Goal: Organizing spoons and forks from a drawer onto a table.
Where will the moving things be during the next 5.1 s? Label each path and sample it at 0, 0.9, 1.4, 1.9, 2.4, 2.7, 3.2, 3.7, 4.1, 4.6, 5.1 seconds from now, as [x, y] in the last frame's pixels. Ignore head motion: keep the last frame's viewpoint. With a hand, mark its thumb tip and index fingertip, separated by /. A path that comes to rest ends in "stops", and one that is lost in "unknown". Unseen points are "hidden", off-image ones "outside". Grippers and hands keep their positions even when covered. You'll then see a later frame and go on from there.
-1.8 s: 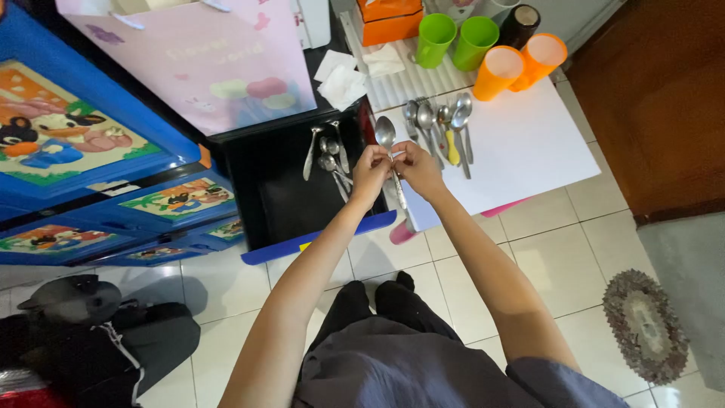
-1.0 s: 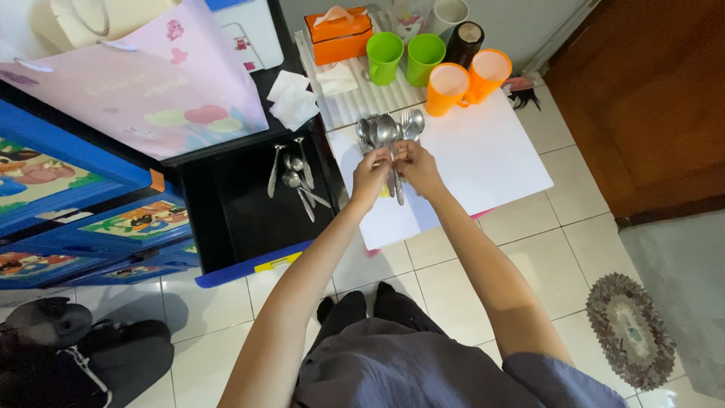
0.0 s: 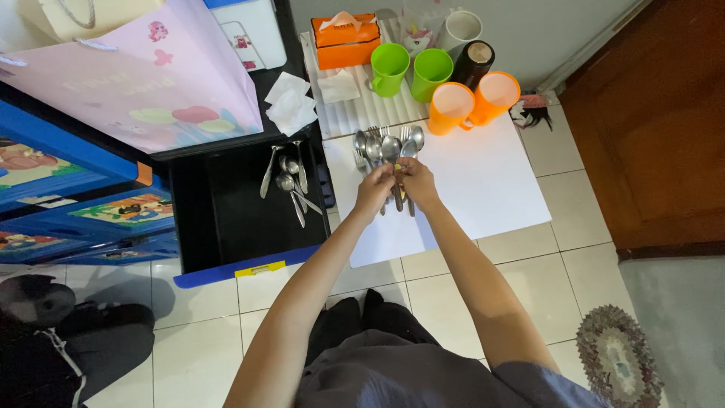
left hand: [394, 178]/[391, 166] [393, 182]/[393, 167] [366, 179]/[366, 160] [330, 184]/[328, 164] [284, 188]/[279, 170] [256, 197]/[252, 176] [227, 214]/[222, 194] [220, 228]/[214, 210] [229, 226]/[224, 209] [242, 212]/[238, 199] [251, 204]/[247, 192]
right hand: [398, 177]/[395, 164] [398, 178]/[400, 166] [381, 176]/[380, 165] [346, 171]/[345, 162] [297, 172]/[297, 166] [274, 176]/[275, 171] [257, 192]/[257, 187] [259, 207]/[256, 201] [272, 208]/[270, 201] [289, 199]/[288, 193] [292, 194]/[293, 190]

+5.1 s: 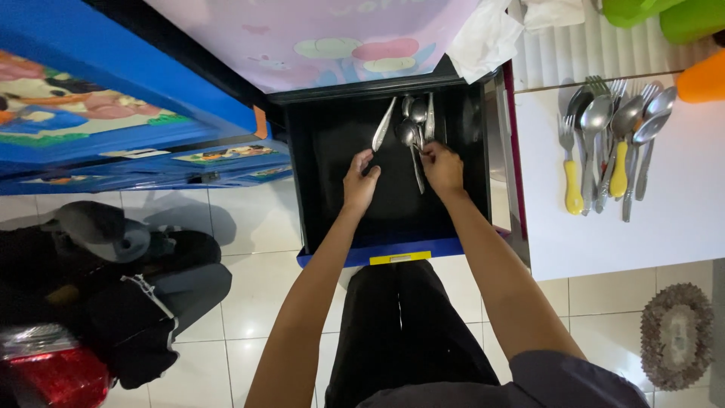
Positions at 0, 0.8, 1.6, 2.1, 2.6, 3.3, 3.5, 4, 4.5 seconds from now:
silver spoon: [418, 148] [421, 146] [411, 158] [406, 164] [416, 166] [426, 172] [437, 177] [497, 182] [580, 184]
left hand: [378, 171]/[370, 152] [375, 165]/[368, 151] [380, 168]/[374, 153] [387, 176]/[386, 162] [405, 175]/[407, 162] [422, 179]/[428, 175] [435, 182]/[441, 178] [497, 184]/[500, 180] [577, 193]/[576, 179]
right hand: [425, 159]/[424, 153] [438, 146]/[430, 153] [416, 161]/[416, 164] [410, 172]/[408, 168] [417, 173]/[416, 169] [429, 182]/[427, 180] [442, 189]/[440, 186] [506, 201]/[500, 187] [590, 209]/[589, 187]

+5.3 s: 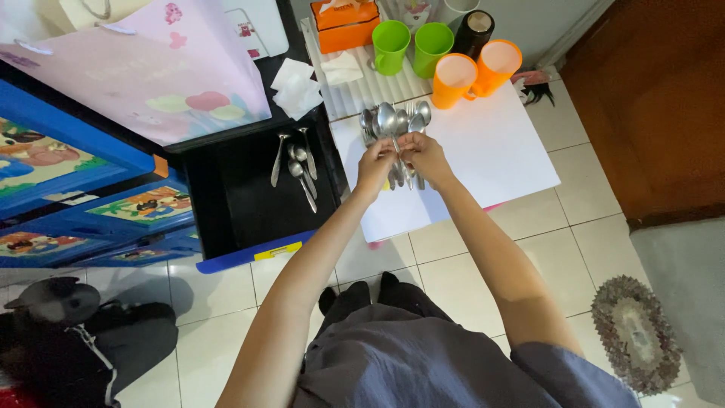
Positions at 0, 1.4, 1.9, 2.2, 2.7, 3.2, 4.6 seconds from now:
silver spoon: [395, 144] [411, 156] stops
left hand: [393, 157]/[395, 143] [414, 164]/[414, 156] [414, 166]/[412, 153] [406, 160]/[403, 147] [366, 151]/[365, 132] [312, 159]/[310, 138] [249, 199]/[247, 185]
right hand: [403, 155]/[398, 143] [420, 161]/[415, 151] [422, 159]/[415, 150] [414, 155]/[409, 143] [383, 142]/[378, 129] [334, 143]/[327, 133] [281, 183]/[277, 177]

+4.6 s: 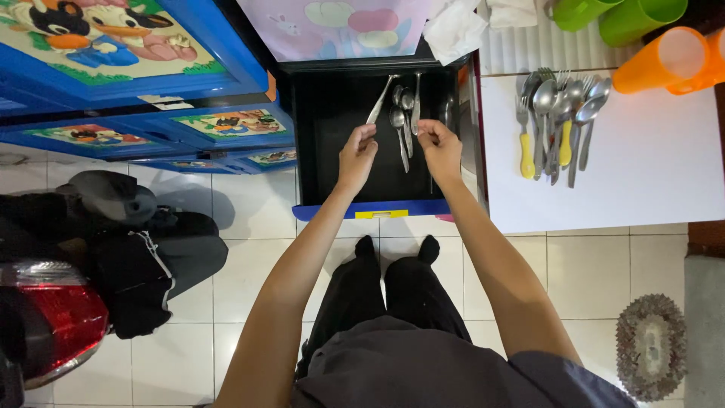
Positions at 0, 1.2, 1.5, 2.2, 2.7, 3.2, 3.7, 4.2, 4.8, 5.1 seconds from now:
silver spoon: [401, 141] [401, 141] [401, 141] [405, 133] [402, 141] [398, 137] [397, 134] [396, 133] [406, 130] [427, 129]
left hand: [375, 145]/[376, 126] [378, 139]/[376, 126] [378, 138]/[377, 127] [379, 136]/[377, 126] [381, 137]/[379, 126] [390, 139]/[386, 129] [398, 141]/[395, 133] [397, 142]/[399, 138] [407, 139]/[408, 138] [431, 145]/[430, 140]
right hand: [421, 136]/[418, 126] [413, 138]/[411, 138] [409, 138]/[409, 139] [416, 137]/[414, 145] [411, 141]/[410, 148] [405, 144]/[403, 144] [404, 146]/[402, 144] [401, 149]/[400, 147] [413, 155]/[410, 148] [435, 158]/[432, 149]

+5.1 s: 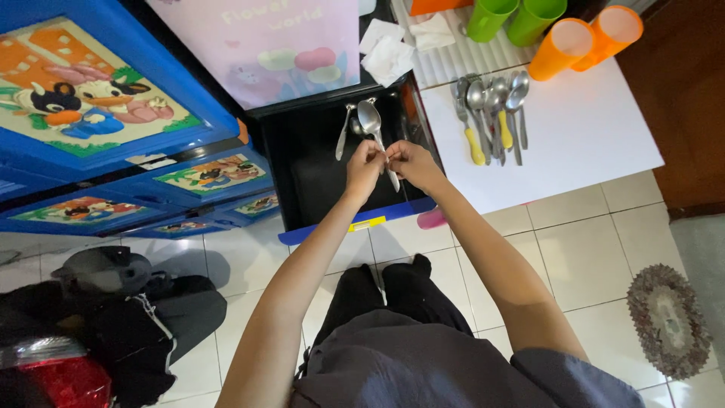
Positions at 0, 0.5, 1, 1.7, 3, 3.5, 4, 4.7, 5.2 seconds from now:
silver spoon: [381, 145] [432, 128] [491, 118] [531, 109] [529, 126] hidden hidden hidden hidden
left hand: [386, 157]/[385, 153] [434, 150]/[434, 142] [485, 142]/[486, 129] [532, 130]/[526, 113] [528, 135]/[519, 122] [521, 128]/[517, 108] [485, 121]/[480, 98] [407, 126]/[399, 105] [351, 146]/[344, 122]
right hand: [391, 167]/[387, 160] [441, 156]/[437, 146] [495, 145]/[491, 135] [534, 130]/[529, 119] [532, 128]/[527, 121] [536, 115]/[529, 107] [510, 106]/[502, 99] [438, 104]/[429, 95] [392, 113]/[385, 107]

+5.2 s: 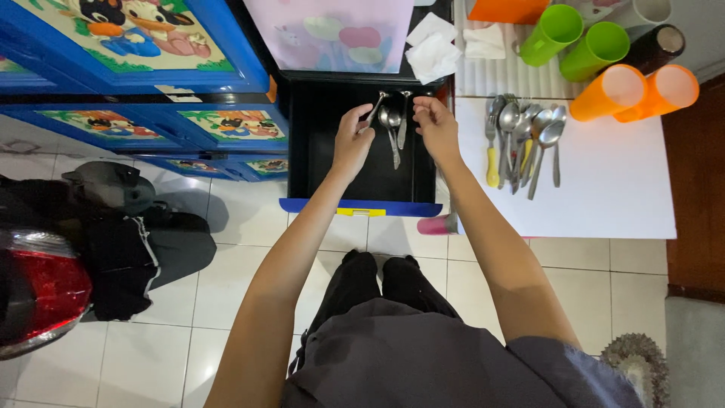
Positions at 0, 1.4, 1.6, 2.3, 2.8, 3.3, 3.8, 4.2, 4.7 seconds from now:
small silver spoon: [390, 136] [390, 136] [390, 136] [390, 136] [397, 132] [399, 137] [385, 134] [378, 130] [374, 127]
left hand: [370, 133]/[370, 106] [352, 149]/[349, 133] [355, 147]/[351, 133] [363, 147]/[364, 139] [368, 148]/[369, 140] [367, 146]/[369, 139] [371, 148]/[373, 142] [376, 145]/[377, 139] [376, 144]/[379, 140]
right hand: [420, 111]/[415, 103] [404, 150]/[401, 142] [407, 152]/[405, 146] [402, 148]/[404, 154] [408, 151]/[409, 154] [404, 156]/[407, 159] [388, 153]/[385, 148] [381, 150]/[379, 144] [376, 151]/[373, 145]

